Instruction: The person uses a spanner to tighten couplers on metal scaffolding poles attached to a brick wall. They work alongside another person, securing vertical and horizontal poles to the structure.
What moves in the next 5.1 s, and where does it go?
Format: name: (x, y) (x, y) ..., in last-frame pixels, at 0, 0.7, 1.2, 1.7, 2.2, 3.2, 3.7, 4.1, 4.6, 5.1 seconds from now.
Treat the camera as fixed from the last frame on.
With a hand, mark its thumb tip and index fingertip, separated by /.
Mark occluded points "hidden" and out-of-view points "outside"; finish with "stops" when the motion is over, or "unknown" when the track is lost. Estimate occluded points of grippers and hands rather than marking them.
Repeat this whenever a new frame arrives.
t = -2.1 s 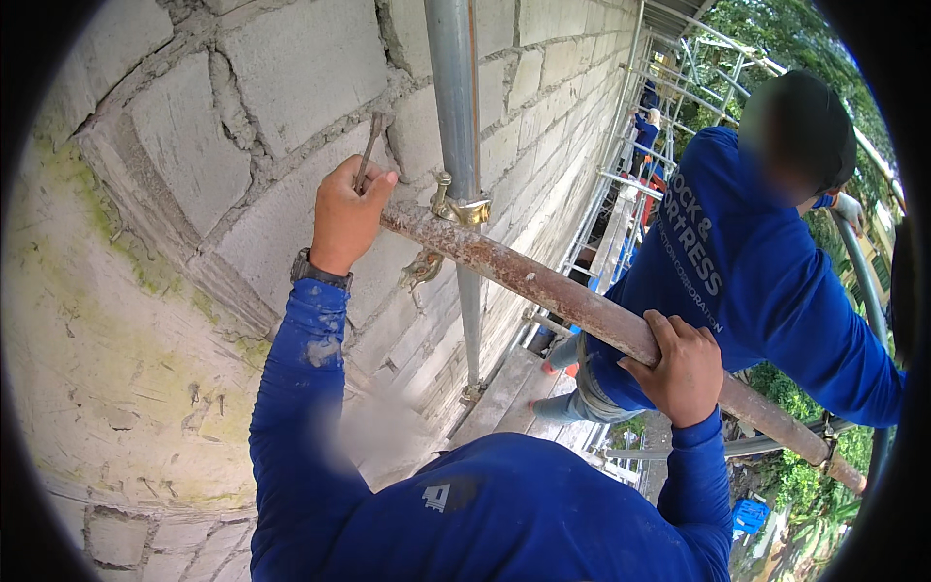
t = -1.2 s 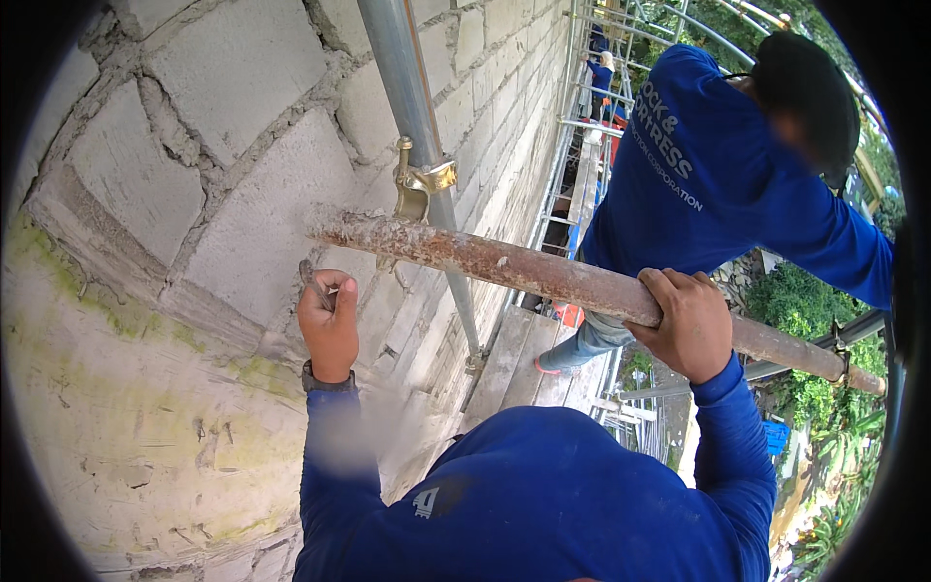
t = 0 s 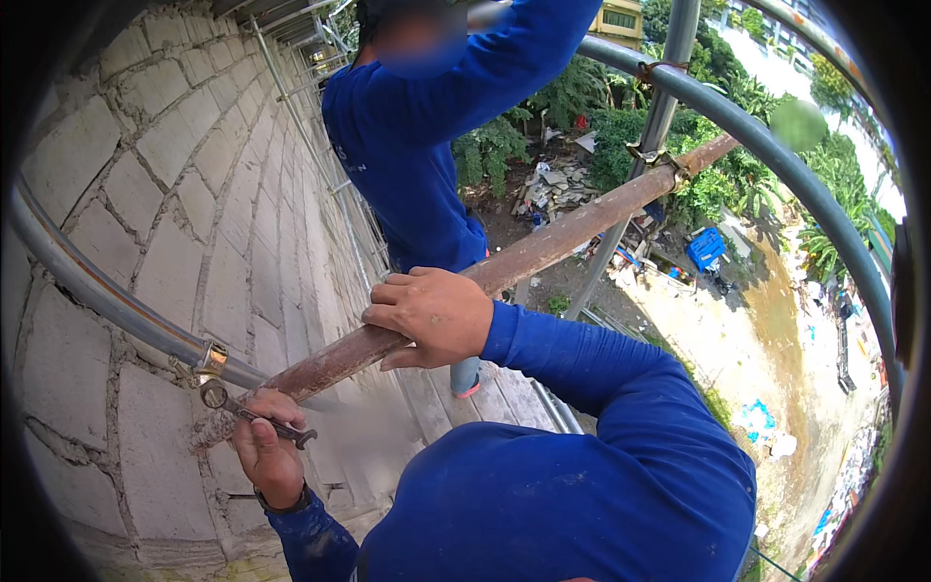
rusty scaffolding pole: (458, 288) (503, 265) (475, 288) (481, 282) (479, 284) (455, 298) (455, 297) (441, 307) (371, 347) (366, 351)
metal combination spanner: (259, 418) (389, 262) (654, 241) (655, 228) (648, 236) (628, 246) (627, 253) (628, 236) hidden hidden
left hand: (256, 426)/(288, 417) (419, 284)/(424, 249) (428, 346)/(428, 277) (427, 345)/(431, 278) (427, 345)/(430, 278) (426, 346)/(428, 281) (431, 343)/(429, 278) (415, 353)/(419, 290) (358, 376)/(353, 331) (359, 375)/(352, 334)
right hand: (393, 362)/(385, 321) (420, 302)/(406, 280) (648, 254)/(629, 252) (652, 237)/(636, 233) (645, 244)/(629, 242) (626, 253)/(610, 250) (626, 257)/(610, 253) (629, 247)/(610, 242) (622, 211)/(608, 200) (614, 209)/(599, 201)

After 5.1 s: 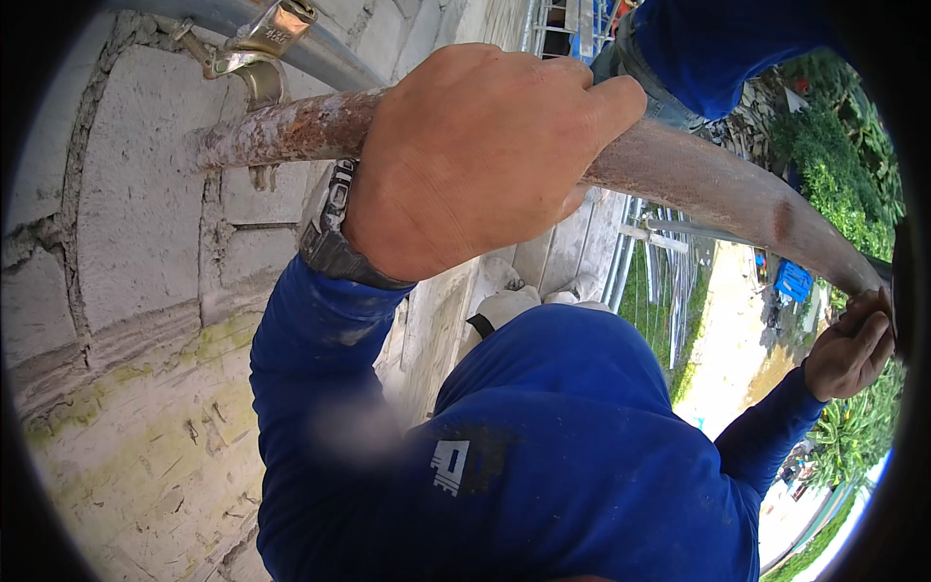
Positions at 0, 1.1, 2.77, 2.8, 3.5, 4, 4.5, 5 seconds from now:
rusty scaffolding pole: (611, 150) (772, 202) (834, 249) (835, 252) (839, 265) (836, 264) (848, 274) (838, 262)
metal combination spanner: hidden (872, 319) (862, 328) (859, 328) (872, 321) (871, 328) (864, 323) (851, 308)
left hand: (564, 169)/(610, 107) (677, 203)/(758, 150) (751, 248)/(835, 206) (761, 251)/(842, 215) (792, 265)/(854, 232) (785, 271)/(848, 232) (785, 281)/(840, 231) (766, 265)/(820, 208)
right hand: (883, 321)/(881, 289) (856, 329)/(858, 300) (872, 332)/(871, 313) (873, 333)/(872, 313) (873, 320)/(871, 308) (864, 315)/(875, 317) (851, 313)/(867, 325) (847, 303)/(856, 302)

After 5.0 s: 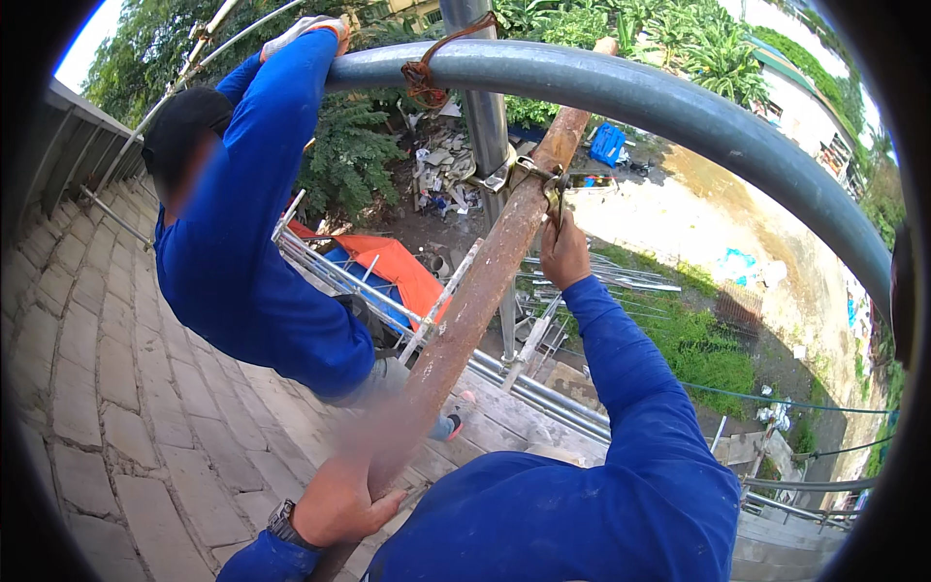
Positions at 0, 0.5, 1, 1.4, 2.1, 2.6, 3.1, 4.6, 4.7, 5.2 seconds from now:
metal combination spanner: (559, 215) (576, 186) (571, 182) (583, 148) (588, 142) (592, 156) (598, 156) (602, 151) (606, 155) (622, 170)
right hand: (552, 222)/(551, 205) (567, 186)/(580, 189) (576, 165)/(578, 164) (596, 95)/(596, 87) (614, 70)/(612, 52) (634, 94)/(615, 66) (637, 88)/(620, 91) (625, 112)/(614, 116) (629, 112)/(615, 117) (647, 152)/(628, 150)

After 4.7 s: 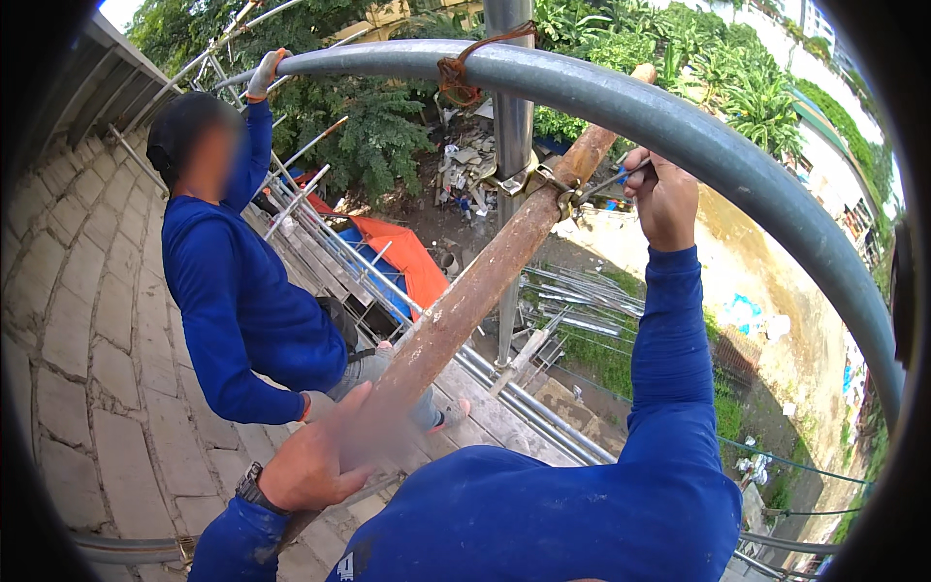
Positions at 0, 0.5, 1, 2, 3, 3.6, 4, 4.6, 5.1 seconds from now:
rusty scaffolding pole: (444, 326) (437, 339) (428, 361) (421, 372) (428, 359) (434, 350) (436, 346) stops
metal combination spanner: (623, 175) (634, 191) (636, 187) (607, 180) (567, 260) (578, 265) (646, 202) (631, 196) (560, 256)
right hand: (651, 137)/(637, 140) (661, 176)/(643, 172) (662, 177)/(651, 171) (592, 169)/(595, 166) (557, 298)/(546, 286) (560, 313)/(557, 303) (675, 198)/(657, 193) (640, 192)/(627, 196) (543, 296)/(531, 288)

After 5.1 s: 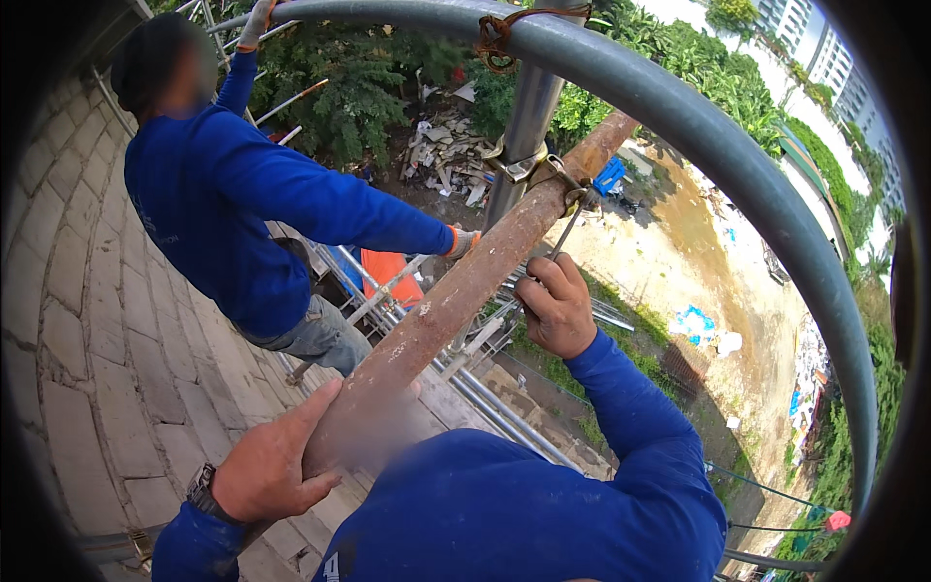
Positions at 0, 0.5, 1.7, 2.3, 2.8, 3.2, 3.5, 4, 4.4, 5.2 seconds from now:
rusty scaffolding pole: (419, 338) (423, 315) (415, 332) (411, 326) (424, 316) (415, 338) (416, 327) (403, 355) (392, 369) (385, 372)
metal combination spanner: (554, 255) (546, 250) (629, 170) (590, 229) (534, 258) (538, 253) (585, 197) (626, 184) (648, 219) (606, 208)
brass-coloured scaffold coupler: (560, 178) (552, 180) (554, 183) (541, 180) (552, 179) (556, 179) (552, 176) (561, 181) (560, 176) (551, 172)
right hand: (529, 293)/(520, 284) (509, 292)/(541, 271) (655, 155)/(640, 139) (596, 241)/(585, 241) (564, 233)/(531, 252) (568, 232)/(537, 258) (581, 201)/(577, 205) (625, 171)/(641, 177) (631, 204)/(646, 217) (585, 192)/(588, 196)

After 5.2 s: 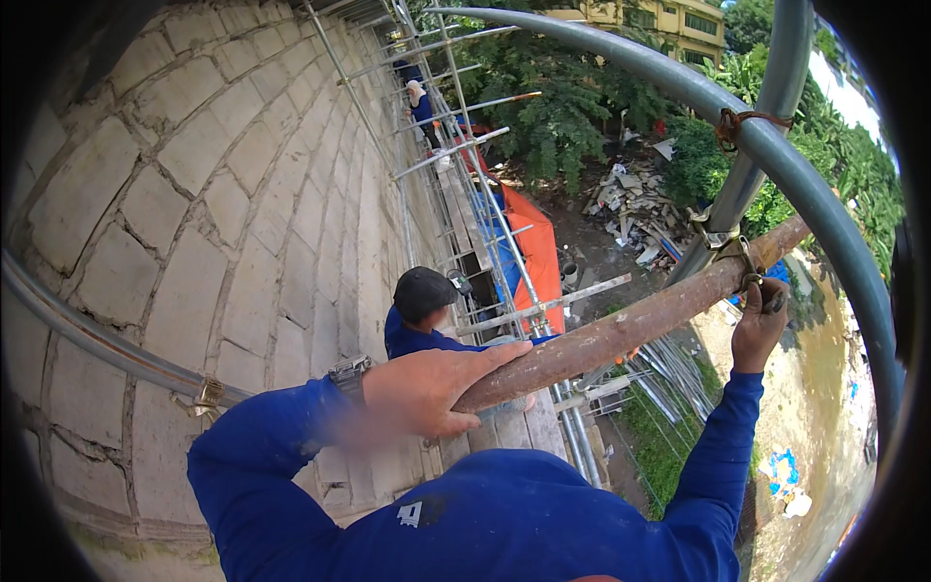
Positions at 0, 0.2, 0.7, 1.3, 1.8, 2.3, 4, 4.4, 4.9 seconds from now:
rusty scaffolding pole: (560, 358) (561, 356) (556, 357) (590, 335) (584, 341) (584, 333) (601, 378) (591, 432) (524, 454)
metal combination spanner: (768, 301) (762, 298) (752, 298) (744, 303) (745, 306) (739, 301) (759, 327) (787, 376) (724, 395)
left hand: (472, 425)/(519, 340) (472, 426)/(521, 340) (471, 422)/(520, 337) (473, 426)/(515, 335) (465, 426)/(517, 339) (465, 425)/(520, 334) (476, 461)/(540, 378) (500, 484)/(554, 411) (507, 478)/(544, 427)
right hand: (757, 280)/(758, 285) (755, 281)/(757, 286) (755, 281)/(758, 285) (747, 280)/(753, 284) (743, 281)/(753, 283) (748, 276)/(756, 276) (791, 298)/(774, 291) (791, 359)/(776, 341) (723, 375)/(705, 374)

